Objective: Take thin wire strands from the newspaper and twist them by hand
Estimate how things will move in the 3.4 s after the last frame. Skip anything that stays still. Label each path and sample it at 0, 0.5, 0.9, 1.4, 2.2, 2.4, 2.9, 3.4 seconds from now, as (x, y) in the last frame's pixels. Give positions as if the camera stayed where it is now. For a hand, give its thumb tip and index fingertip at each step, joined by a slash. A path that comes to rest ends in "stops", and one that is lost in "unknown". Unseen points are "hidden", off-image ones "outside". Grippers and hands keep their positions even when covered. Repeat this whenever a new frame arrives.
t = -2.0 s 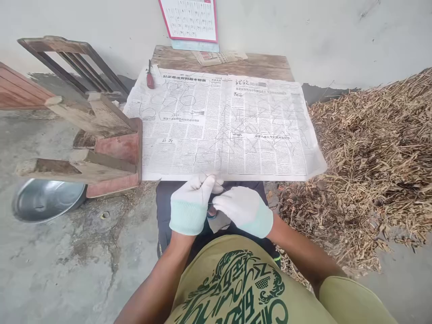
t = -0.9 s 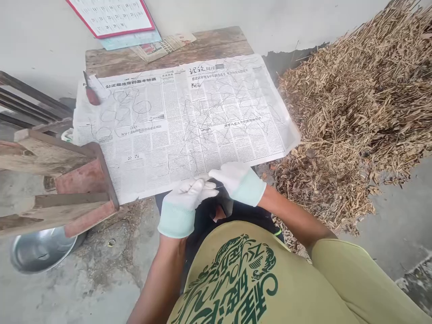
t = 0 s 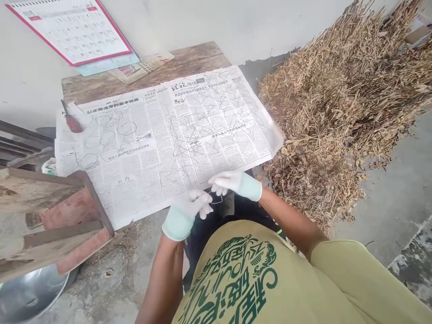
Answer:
thin wire strand: (219, 198) (215, 208) (210, 204) (203, 200) (199, 200) (197, 199) (193, 200) (198, 196)
left hand: (209, 194)/(209, 200) (208, 205)/(206, 213) (204, 199)/(205, 209) (196, 194)/(202, 199) (200, 206)/(206, 212) (201, 208)/(208, 212) (194, 209)/(203, 214) (196, 198)/(202, 201)
right hand: (215, 181)/(208, 185) (206, 195)/(198, 196) (206, 182)/(201, 188) (206, 192)/(203, 195) (203, 196)/(200, 198) (204, 199)/(198, 198) (205, 198)/(195, 196) (205, 192)/(198, 195)

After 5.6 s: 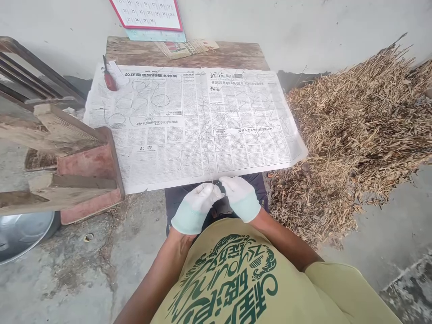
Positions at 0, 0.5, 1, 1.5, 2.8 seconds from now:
thin wire strand: (216, 182) (216, 182) (218, 185) (226, 206) (216, 193)
right hand: (224, 184)/(218, 181) (223, 185)/(216, 184) (221, 183)/(215, 179) (219, 192)/(216, 194) (223, 184)/(224, 194)

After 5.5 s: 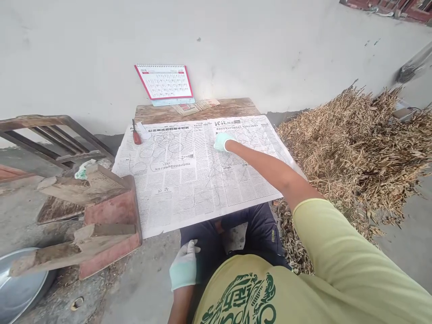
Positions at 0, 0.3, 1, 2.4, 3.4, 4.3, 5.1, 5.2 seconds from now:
thin wire strand: hidden hidden (226, 211) (218, 227) (235, 233) (232, 224) (231, 221) (231, 221)
left hand: (193, 240)/(196, 243) (197, 241)/(200, 244) (223, 209)/(225, 211) (202, 216)/(202, 224) (214, 220)/(223, 221) (219, 216)/(225, 215) (223, 216)/(228, 216) (223, 215)/(228, 217)

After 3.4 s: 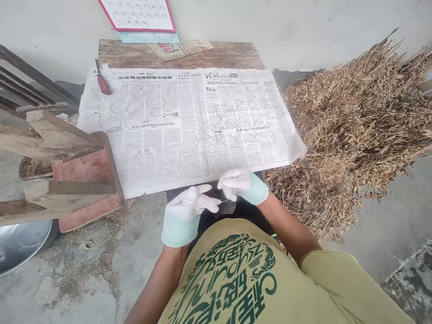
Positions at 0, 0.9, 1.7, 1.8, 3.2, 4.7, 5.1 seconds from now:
thin wire strand: (221, 200) (220, 191) (220, 188) (219, 187) (213, 192) (226, 199) (228, 198)
left hand: (197, 186)/(209, 188) (205, 182)/(213, 182) (210, 182)/(217, 183) (210, 182)/(217, 184) (215, 194)/(210, 180) (215, 195)/(215, 191) (217, 195)/(217, 184)
right hand: (222, 184)/(218, 188) (221, 183)/(218, 184) (224, 182)/(219, 182) (223, 184)/(221, 184) (222, 198)/(219, 194) (224, 185)/(222, 188) (225, 178)/(224, 184)

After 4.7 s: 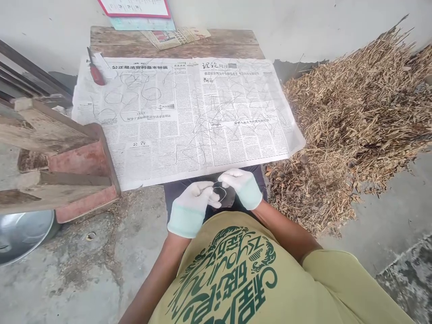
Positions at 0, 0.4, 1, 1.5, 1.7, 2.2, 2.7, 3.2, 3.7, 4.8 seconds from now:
thin wire strand: (223, 192) (225, 191) (217, 184) (218, 186) (221, 185) (227, 193) (215, 182) (213, 184) (208, 183) (213, 190)
left hand: (212, 188)/(212, 184) (214, 187)/(214, 177) (211, 181)/(213, 173) (216, 185)/(214, 174) (216, 185)/(218, 178) (217, 195)/(222, 186) (212, 184)/(216, 185) (217, 189)/(220, 191) (213, 188)/(218, 189) (203, 187)/(206, 193)
right hand: (221, 177)/(219, 181) (222, 171)/(221, 177) (219, 177)/(215, 180) (219, 179)/(218, 186) (221, 176)/(220, 182) (224, 178)/(223, 186) (220, 178)/(216, 182) (221, 180)/(218, 188) (217, 179)/(213, 185) (212, 179)/(222, 184)

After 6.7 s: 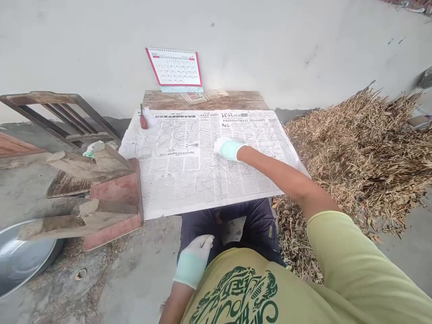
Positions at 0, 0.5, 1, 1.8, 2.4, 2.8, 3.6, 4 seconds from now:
thin wire strand: hidden hidden (245, 149) (246, 157) (247, 151) (238, 156) (243, 146) (245, 156)
left hand: (211, 237)/(213, 238) (218, 236)/(220, 237) (222, 236)/(224, 238) (220, 224)/(222, 226) (216, 231)/(218, 231) (211, 235)/(214, 236) (213, 232)/(216, 233) (208, 213)/(208, 206)

